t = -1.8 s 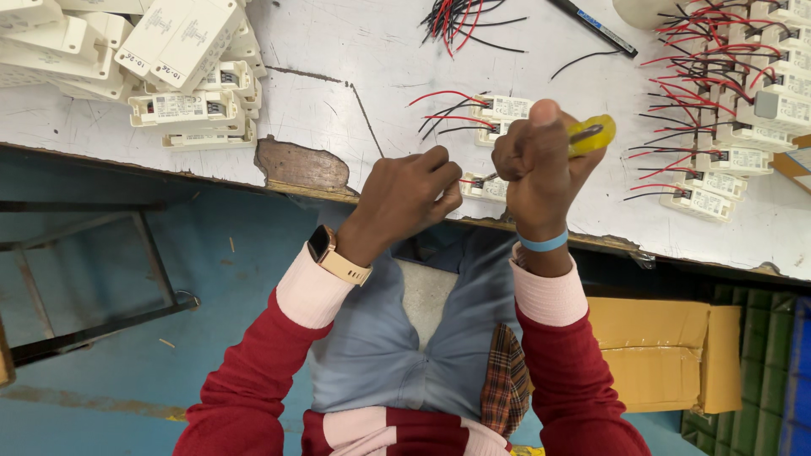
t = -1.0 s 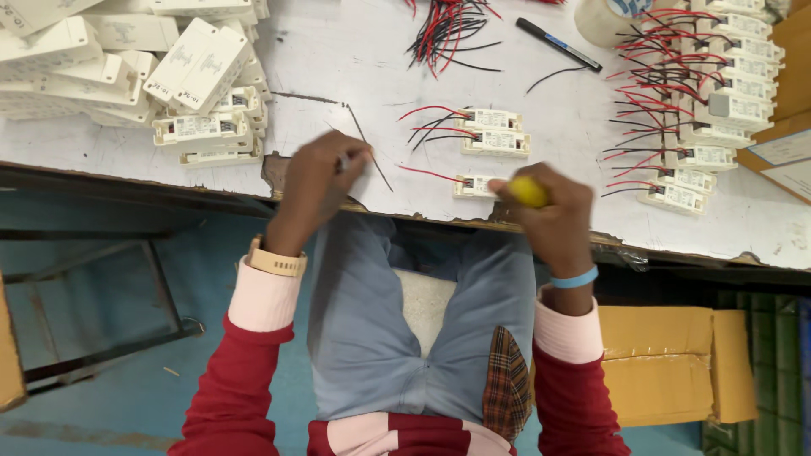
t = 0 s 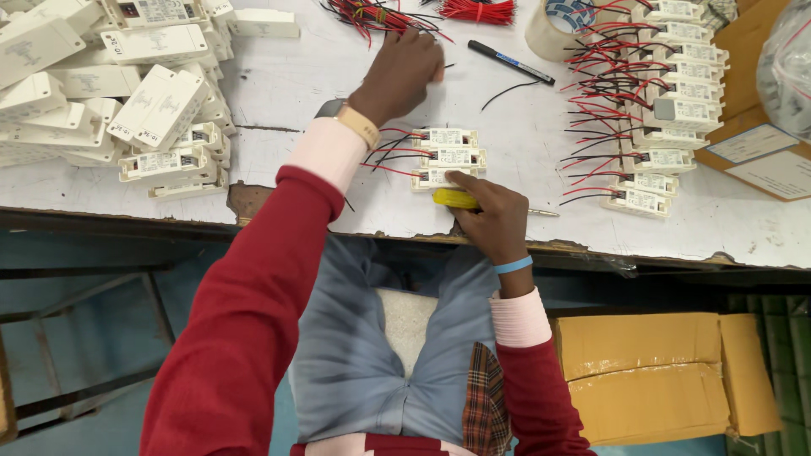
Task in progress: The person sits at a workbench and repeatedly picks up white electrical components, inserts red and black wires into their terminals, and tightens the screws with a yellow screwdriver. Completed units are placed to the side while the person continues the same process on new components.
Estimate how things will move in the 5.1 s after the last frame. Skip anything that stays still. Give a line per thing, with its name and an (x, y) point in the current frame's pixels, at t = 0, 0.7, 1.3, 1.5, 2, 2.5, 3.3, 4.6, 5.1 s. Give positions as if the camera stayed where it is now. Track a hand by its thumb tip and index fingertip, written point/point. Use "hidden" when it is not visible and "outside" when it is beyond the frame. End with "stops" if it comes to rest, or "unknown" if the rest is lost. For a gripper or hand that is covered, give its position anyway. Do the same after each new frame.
yellow-handled screwdriver: (488, 204) (538, 130) (454, 115) (451, 116) (454, 117) (527, 126) (522, 152) stops
white electrical component: (446, 180) (444, 176) (444, 176) (444, 176) (444, 176) (444, 176) (441, 190) (440, 207) (444, 200)
white electrical component: (451, 158) (451, 158) (451, 158) (451, 158) (451, 158) (451, 158) (447, 169) (450, 189) (452, 182)
short black wire: (444, 67) (405, 178) (405, 174) (406, 172) (406, 172) (393, 169) hidden hidden hidden
left hand: (428, 71)/(434, 72) (408, 182)/(403, 178) (408, 176)/(399, 176) (408, 174)/(399, 174) (408, 172)/(398, 171) (400, 174)/(389, 174) (367, 161)/(365, 155) (348, 150)/(354, 156) (353, 151)/(355, 160)
right hand: (453, 203)/(450, 171) (545, 104)/(530, 139) (443, 83)/(441, 132) (439, 85)/(441, 131) (441, 89)/(444, 133) (536, 106)/(505, 139) (427, 211)/(439, 165) (429, 220)/(450, 187) (435, 210)/(447, 177)

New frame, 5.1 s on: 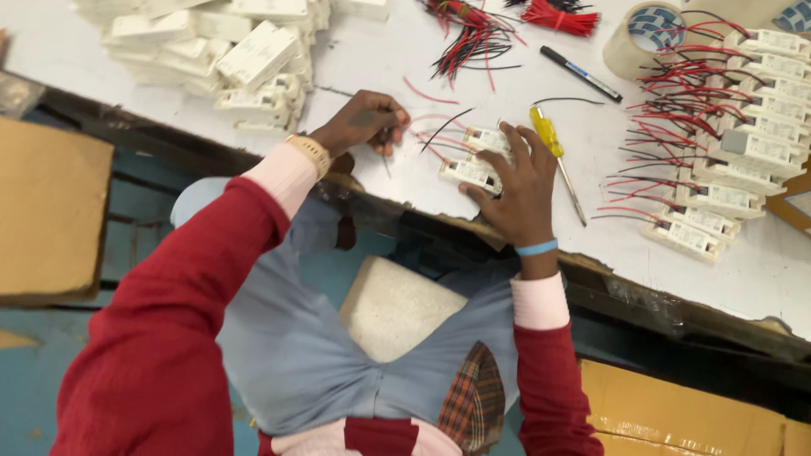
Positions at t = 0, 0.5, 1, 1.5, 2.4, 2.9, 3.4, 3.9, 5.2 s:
white electrical component: (471, 177) (467, 171) (476, 173) (634, 221) (700, 219) (714, 228) stops
white electrical component: (484, 162) (476, 154) (484, 155) (658, 207) (710, 202) (723, 207) stops
white electrical component: (492, 143) (492, 143) (495, 139) (491, 124) (502, 135) (499, 138) (513, 133) (758, 181) (704, 133)
short red wire: (416, 117) (416, 117) hidden hidden (644, 186) hidden hidden hidden (622, 186)
short black wire: hidden (411, 154) hidden hidden (639, 199) hidden hidden hidden (616, 193)
short black wire: (446, 128) (446, 128) (446, 128) (446, 128) (473, 116) (459, 124) (427, 90) (456, 109) (440, 113)
left hand: (400, 116)/(401, 127) (414, 83)/(422, 91) (449, 140)/(454, 130) (460, 129)/(454, 123) (442, 138)/(463, 121) (439, 142)/(455, 125) (411, 98)/(421, 94) (423, 114)/(429, 112) (439, 115)/(434, 108)
right hand: (461, 187)/(481, 156) (458, 181)/(466, 148) (462, 184)/(480, 155) (618, 234)/(692, 202) (689, 233)/(734, 198) (690, 223)/(757, 202) (508, 147)/(511, 116) (752, 205)/(771, 168) (497, 91)/(509, 74)

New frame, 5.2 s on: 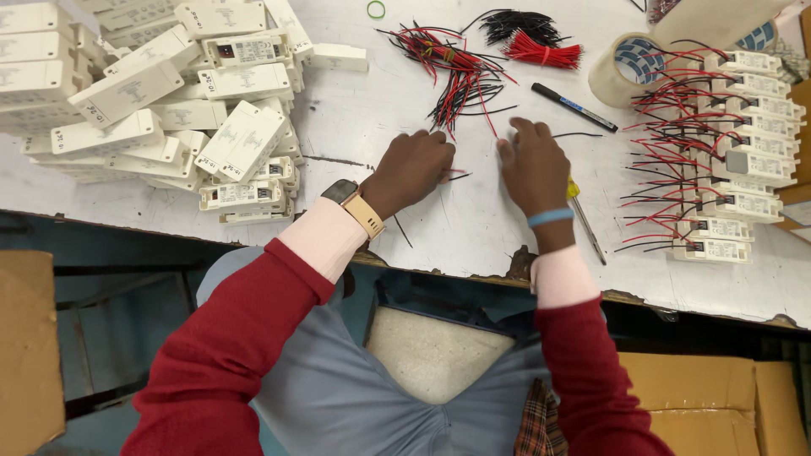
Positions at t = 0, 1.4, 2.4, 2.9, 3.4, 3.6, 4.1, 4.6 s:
white electrical component: hidden hidden (313, 68) (443, 118) (468, 172) (461, 205) (464, 233) (465, 236)
white electrical component: hidden hidden hidden (435, 164) (526, 179) (533, 196) (502, 223) (484, 226)
short red wire: (450, 171) (420, 182) (420, 182) (420, 182) (420, 182) (420, 182) (420, 182) (436, 184)
short black wire: (452, 179) (435, 180) (435, 180) hidden hidden hidden hidden (441, 184)
short red wire: (488, 114) (460, 171) (453, 176) (452, 180) (453, 164) (454, 155) stops
left hand: (444, 173)/(438, 167) (379, 47)/(376, 4) (332, 77)/(343, 73) (450, 144)/(441, 123) (478, 197)/(470, 167) (462, 223)/(456, 191) (460, 226)/(454, 199) (431, 190)/(431, 179)
right hand: (500, 143)/(510, 125) (478, 195)/(487, 188) (478, 198)/(484, 195) (476, 197)/(484, 191) (502, 192)/(543, 167) (502, 196)/(529, 177) (483, 223)/(520, 196) (459, 250)/(479, 208)

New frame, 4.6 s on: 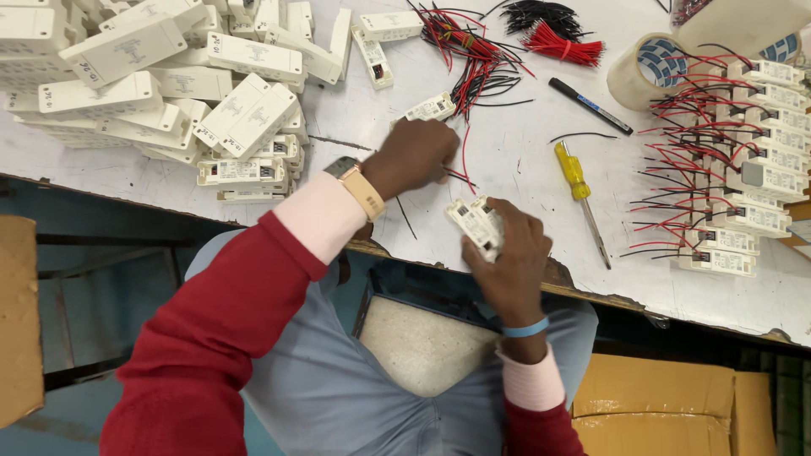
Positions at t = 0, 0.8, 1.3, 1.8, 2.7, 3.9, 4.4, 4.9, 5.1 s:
yellow-handled screwdriver: (582, 199) (582, 199) (582, 199) (582, 199) (571, 115) (558, 118) (569, 119) stops
white electrical component: (471, 229) (503, 200) (504, 206) (499, 197) stops
white electrical component: (492, 220) (518, 184) (518, 189) (512, 180) stops
short black wire: (451, 174) (451, 163) (466, 130) (489, 165) (492, 159) (483, 164) (479, 135) (475, 128) (482, 160)
left hand: (440, 179)/(441, 167) (442, 180)/(447, 162) (471, 142)/(463, 142) (487, 173)/(484, 170) (482, 171)/(476, 168) (483, 173)/(478, 169) (473, 140)/(469, 138) (475, 132)/(471, 131) (483, 162)/(478, 163)
right hand: (464, 244)/(490, 202) (505, 214)/(515, 167) (504, 218)/(509, 168) (569, 182)/(587, 164) (591, 66)/(583, 111) (579, 79)/(565, 115) (596, 79)/(574, 119) stops

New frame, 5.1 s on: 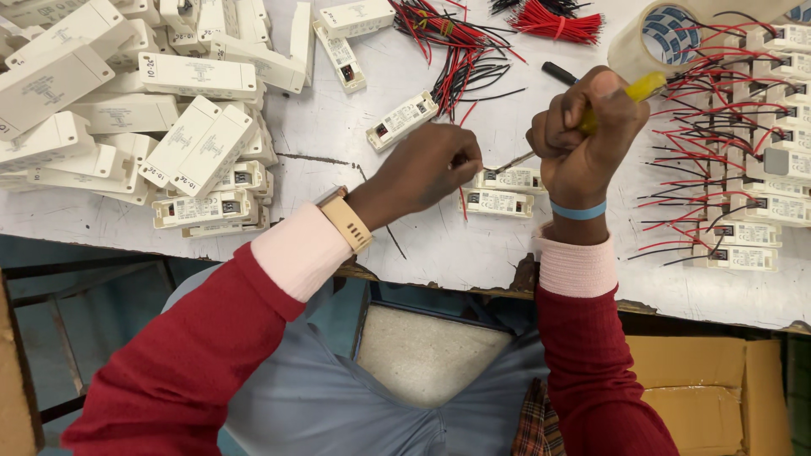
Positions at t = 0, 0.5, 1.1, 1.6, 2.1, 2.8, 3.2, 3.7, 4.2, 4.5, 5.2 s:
yellow-handled screwdriver: (580, 123) (568, 126) (548, 132) (573, 129) (593, 129) (578, 127) (550, 128) (568, 136) (557, 137) (559, 132) (562, 138)
short black wire: (476, 167) (478, 172) (486, 177) (494, 174) (454, 171) stops
short red wire: (466, 134) (466, 134) (466, 134) (466, 134) (466, 134) (451, 146) (457, 145) (483, 179) stops
left hand: (478, 166)/(473, 166) (475, 174)/(467, 175) (482, 179)/(475, 179) (492, 173)/(472, 172) (448, 159)/(433, 152) (422, 151)/(421, 149) (446, 143)/(448, 131) (469, 180)/(470, 177) stops
right hand: (612, 79)/(582, 126) (589, 87)/(569, 132) (545, 98)/(549, 135) (583, 89)/(572, 127) (621, 82)/(593, 127) (600, 88)/(577, 128) (546, 91)/(545, 132) (577, 98)/(569, 139) (560, 101)/(558, 139) (561, 94)/(555, 133) (566, 102)/(565, 140)

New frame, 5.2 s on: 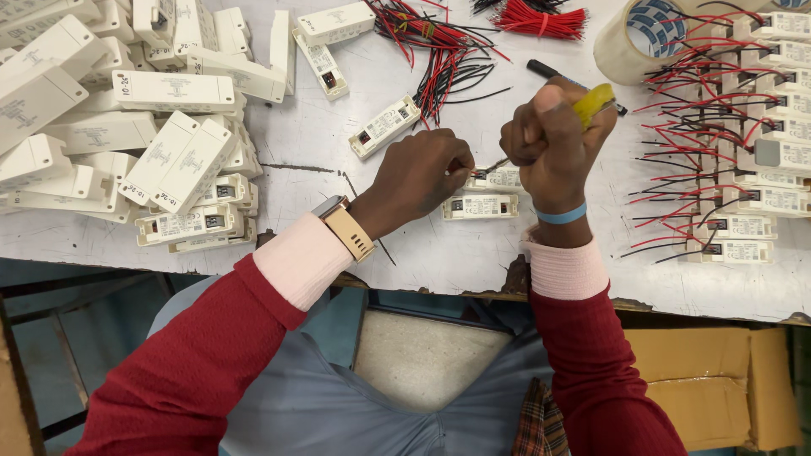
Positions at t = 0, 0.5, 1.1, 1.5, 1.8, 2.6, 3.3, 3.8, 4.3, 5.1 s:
yellow-handled screwdriver: (549, 130) (544, 127) (574, 123) (620, 199) (613, 215) (566, 208) (591, 205) (529, 176) (518, 176) (515, 167)
short red wire: (471, 172) (472, 170) (431, 175) stops
left hand: (463, 174)/(464, 171) (468, 176)/(467, 172) (459, 145)/(468, 145) (445, 141)/(445, 141) (439, 103)/(456, 102) (314, 113)/(320, 107) (338, 138)/(332, 129) (442, 209)/(434, 205) (438, 212)/(430, 206) (441, 204)/(435, 201)
right hand: (551, 92)/(552, 132) (541, 94)/(547, 130) (626, 95)/(578, 123) (661, 172)/(620, 203) (666, 193)/(612, 213) (593, 175)/(576, 208) (633, 175)/(599, 205) (537, 141)/(529, 175) (512, 138)/(521, 181) (496, 127)/(514, 168)

